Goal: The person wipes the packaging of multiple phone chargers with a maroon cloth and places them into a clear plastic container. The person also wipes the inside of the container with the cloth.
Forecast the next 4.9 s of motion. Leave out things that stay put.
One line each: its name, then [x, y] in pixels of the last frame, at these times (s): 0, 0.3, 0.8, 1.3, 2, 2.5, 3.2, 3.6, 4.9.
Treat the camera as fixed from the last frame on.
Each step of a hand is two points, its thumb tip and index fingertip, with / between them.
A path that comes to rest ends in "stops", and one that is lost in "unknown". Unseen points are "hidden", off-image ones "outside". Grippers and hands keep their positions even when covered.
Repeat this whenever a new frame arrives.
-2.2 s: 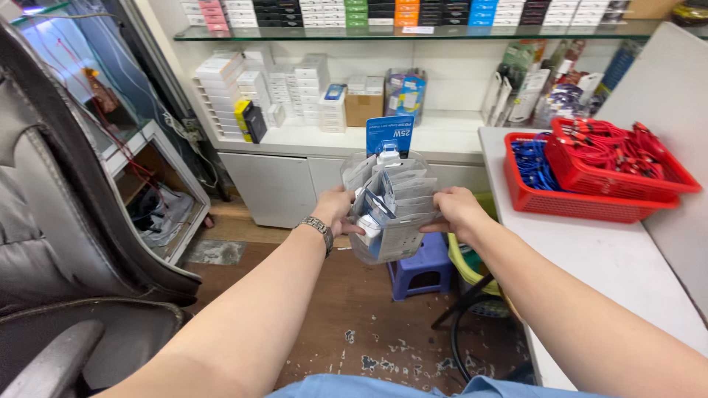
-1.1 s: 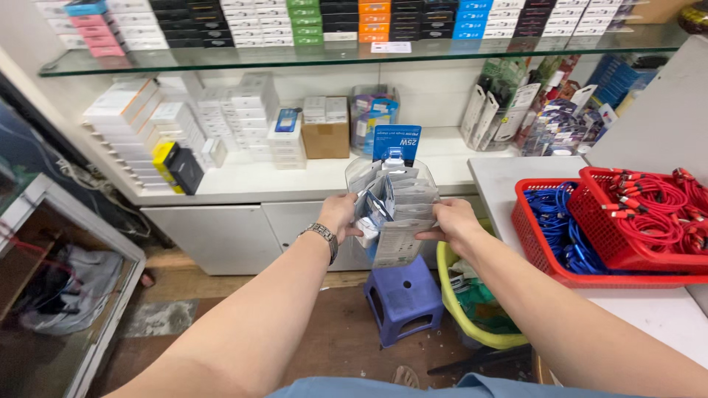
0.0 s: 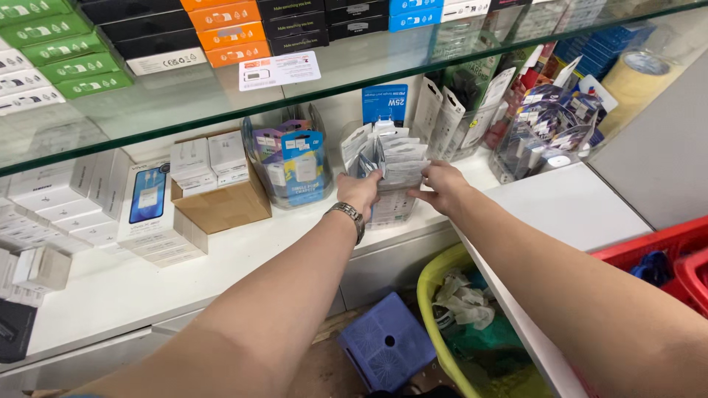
clear container of white and blue packs: [386, 177] [373, 151] [364, 134] [345, 140] stops
clear plastic container: [456, 127] [456, 127] [456, 127] [452, 122] [454, 132] [456, 152] [446, 184] [443, 216] outside
green charger pack: hidden hidden hidden hidden [463, 80] [462, 140] [452, 178] [453, 191] outside
green charger pack with cable: hidden hidden hidden hidden hidden [527, 91] [529, 114] [563, 124] hidden
green charger pack: hidden hidden hidden hidden [434, 75] [431, 106] [408, 145] [401, 149] outside
orange charger pack: hidden hidden hidden hidden hidden hidden [477, 136] [490, 127] outside
orange charger pack: hidden hidden hidden hidden hidden [474, 84] [446, 111] [451, 101] outside
left hand: [381, 172]/[351, 176] [360, 151]/[344, 161] [351, 130]/[356, 139] [431, 124]/[428, 120] [443, 107]/[431, 110] [435, 157]/[399, 128] [419, 182]/[380, 146] [410, 204]/[365, 162] outside
right hand: [424, 172]/[424, 162] [407, 146]/[410, 139] [393, 129]/[399, 117] [465, 111]/[463, 118] [460, 115]/[454, 118] [460, 166]/[463, 151] [467, 185]/[479, 163] [479, 196]/[467, 183] outside

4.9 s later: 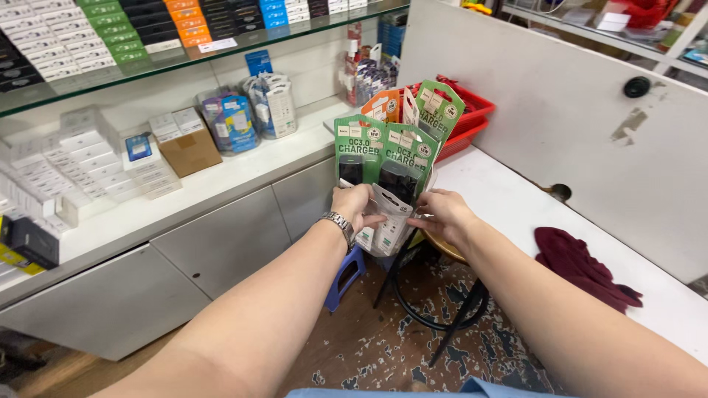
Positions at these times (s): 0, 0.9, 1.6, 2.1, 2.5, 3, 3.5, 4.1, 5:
clear plastic container: [387, 219] [520, 213] [525, 189] [544, 185] stops
maroon cloth: [581, 269] [581, 269] [581, 269] [598, 289] [635, 189] outside [698, 233] [690, 289] [696, 269]
green charger pack: [405, 164] [539, 162] [534, 141] [548, 132] [621, 77] [608, 205] [607, 214] [604, 232] [588, 248]
green charger pack with cable: [437, 113] [595, 117] [589, 100] [603, 101] stops
green charger pack: [356, 153] [490, 143] [487, 126] [502, 121] stops
orange charger pack: [410, 111] hidden hidden hidden hidden [566, 127] [566, 127] [566, 127] [572, 95]
orange charger pack: [382, 107] [530, 106] [524, 92] [538, 99] stops
left hand: [370, 194]/[349, 192] [499, 184]/[489, 180] [495, 154]/[451, 143] [551, 162]/[512, 130] [637, 105]/[573, 79] [615, 214]/[593, 200] [610, 227]/[590, 207] [593, 205]/[570, 201] [550, 112]/[542, 121]
right hand: [419, 201]/[415, 199] [544, 202]/[536, 203] [553, 177]/[559, 163] [571, 292]/[551, 255] [632, 174]/[626, 157] [690, 190]/[685, 166] [640, 223]/[619, 205] [604, 237]/[589, 232] [569, 139]/[562, 142]

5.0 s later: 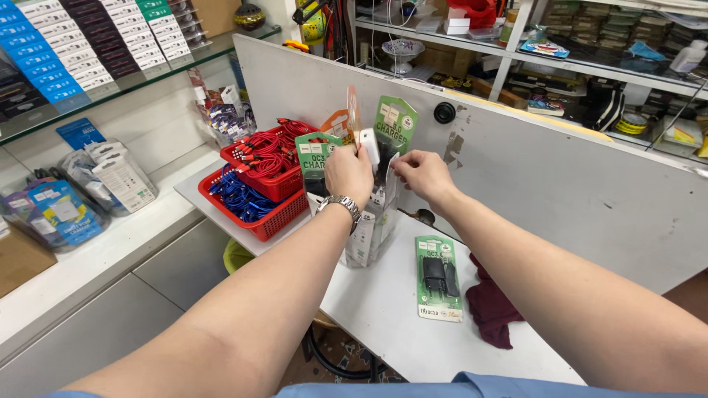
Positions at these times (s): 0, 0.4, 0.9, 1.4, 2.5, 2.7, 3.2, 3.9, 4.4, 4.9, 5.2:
green charger pack with cable: [393, 130] [393, 130] [393, 130] [393, 130] [393, 130] [393, 130] [393, 130] [393, 130] [392, 126] [458, 133] [470, 165]
orange charger pack: [361, 133] [404, 125] [465, 264] [453, 271] [456, 281] stops
purple charger pack: hidden hidden hidden hidden [390, 137] [423, 134] [412, 253] [393, 272] stops
left hand: [363, 144]/[363, 153] [384, 108]/[386, 117] [448, 258]/[441, 250] [441, 266]/[435, 253] [371, 181]/[373, 174] [369, 164]/[375, 172] [395, 269]/[397, 268] [401, 203]/[398, 219] [371, 185]/[375, 191] [407, 176]/[406, 170] [421, 202]/[424, 203]
right hand: [396, 165]/[393, 167] [432, 129]/[415, 127] [484, 260]/[476, 253] [461, 266]/[466, 263] [429, 93]/[432, 107] [476, 110]/[467, 116] [450, 228]/[443, 237] [409, 161]/[409, 148] [397, 138]/[400, 133] [475, 136]/[464, 135] [478, 181]/[474, 162]

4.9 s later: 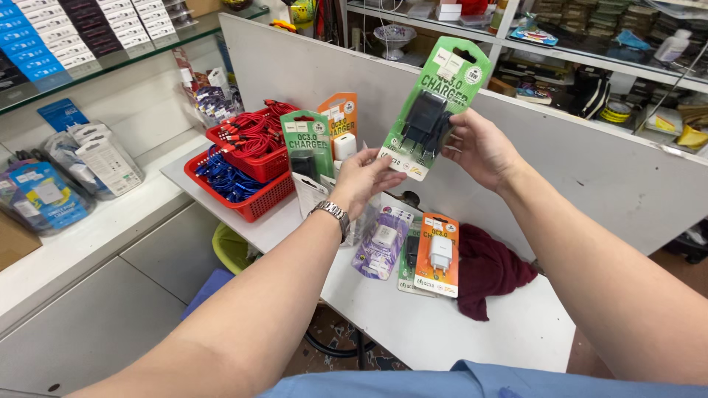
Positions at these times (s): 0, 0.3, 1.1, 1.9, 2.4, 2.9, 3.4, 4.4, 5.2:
green charger pack with cable: [434, 108] [445, 140] [404, 225] [386, 236] stops
green charger pack: [306, 146] [306, 146] [306, 146] [306, 143] [344, 107] [425, 148] [448, 158] [401, 229] [401, 229]
purple charger pack: hidden hidden hidden hidden hidden [306, 177] [306, 177] [306, 177] [314, 164]
left hand: [387, 156]/[387, 151] [402, 183]/[406, 184] [377, 232]/[376, 233] [290, 154]/[291, 145] [322, 91]/[332, 97] [414, 140]/[415, 143] [430, 151]/[434, 149] [367, 166]/[368, 192] [312, 149]/[306, 145]
right hand: [453, 114]/[442, 114] [455, 159]/[453, 141] [415, 222]/[415, 224] [324, 161]/[334, 153] [368, 81]/[362, 93] [453, 118]/[435, 123] [475, 130]/[453, 133] [394, 157]/[391, 168] [337, 161]/[338, 153]

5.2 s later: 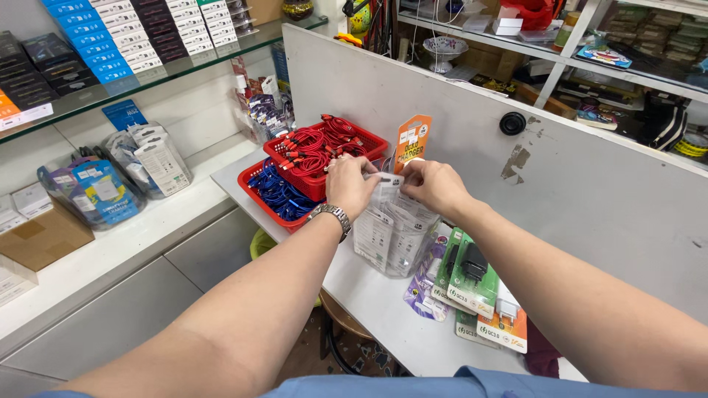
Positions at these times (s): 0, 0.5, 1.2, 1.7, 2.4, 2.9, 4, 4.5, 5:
orange charger pack: [412, 144] [412, 144] [412, 144] [412, 144] [412, 144] [417, 153] [509, 245] [513, 278] [508, 290]
purple charger pack: [384, 193] [457, 141] [512, 264] [508, 287] [527, 331] stops
left hand: [380, 176]/[374, 171] [419, 129]/[429, 126] [466, 247]/[467, 239] [445, 255]/[437, 259] [449, 201]/[452, 212] [384, 171]/[384, 156] [466, 223]/[460, 213] [440, 262]/[441, 257] [456, 220]/[459, 218]
right hand: [405, 190]/[406, 181] [489, 123]/[481, 121] [519, 247]/[505, 248] [513, 277]/[517, 262] [499, 241]/[497, 233] [415, 178]/[432, 156] [517, 236]/[508, 236] [522, 271]/[523, 260] [521, 225]/[526, 219]

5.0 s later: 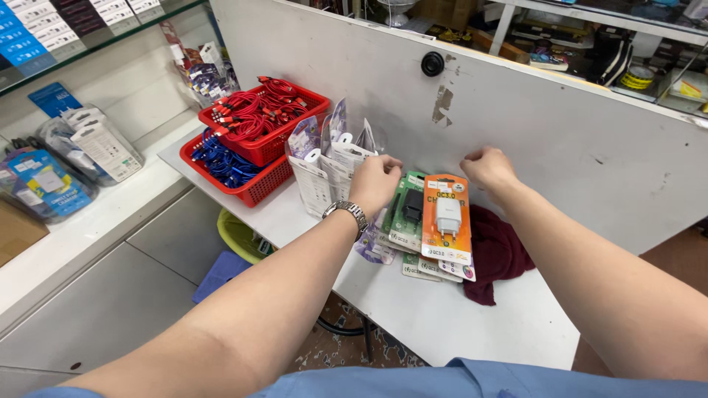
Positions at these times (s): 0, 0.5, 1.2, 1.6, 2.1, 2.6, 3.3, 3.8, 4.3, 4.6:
clear plastic container: [329, 185] [336, 191] [299, 196] stops
green charger pack: [408, 212] [408, 212] [408, 212] [410, 210] [398, 211] [397, 209] [363, 217] stops
orange charger pack: [446, 219] [446, 219] [440, 219] [457, 218] [439, 216] [437, 217] [429, 228] stops
purple charger pack: hidden hidden hidden hidden hidden hidden hidden [343, 142] [392, 81] [398, 130]
left hand: [396, 168]/[400, 166] [312, 158]/[277, 147] [399, 181]/[392, 177] [409, 212]/[391, 201] [391, 213]/[381, 202] [387, 211]/[378, 199] [352, 164]/[358, 175] [296, 132]/[297, 134] [383, 136]/[363, 91] [403, 143]/[407, 140]
right hand: [464, 165]/[469, 160] [378, 149]/[385, 137] [428, 189]/[447, 177] [439, 219]/[465, 207] [437, 217]/[460, 197] [441, 213]/[473, 181] [364, 163]/[366, 154] [343, 130]/[355, 131] [420, 41]/[417, 63] [433, 115]/[430, 121]

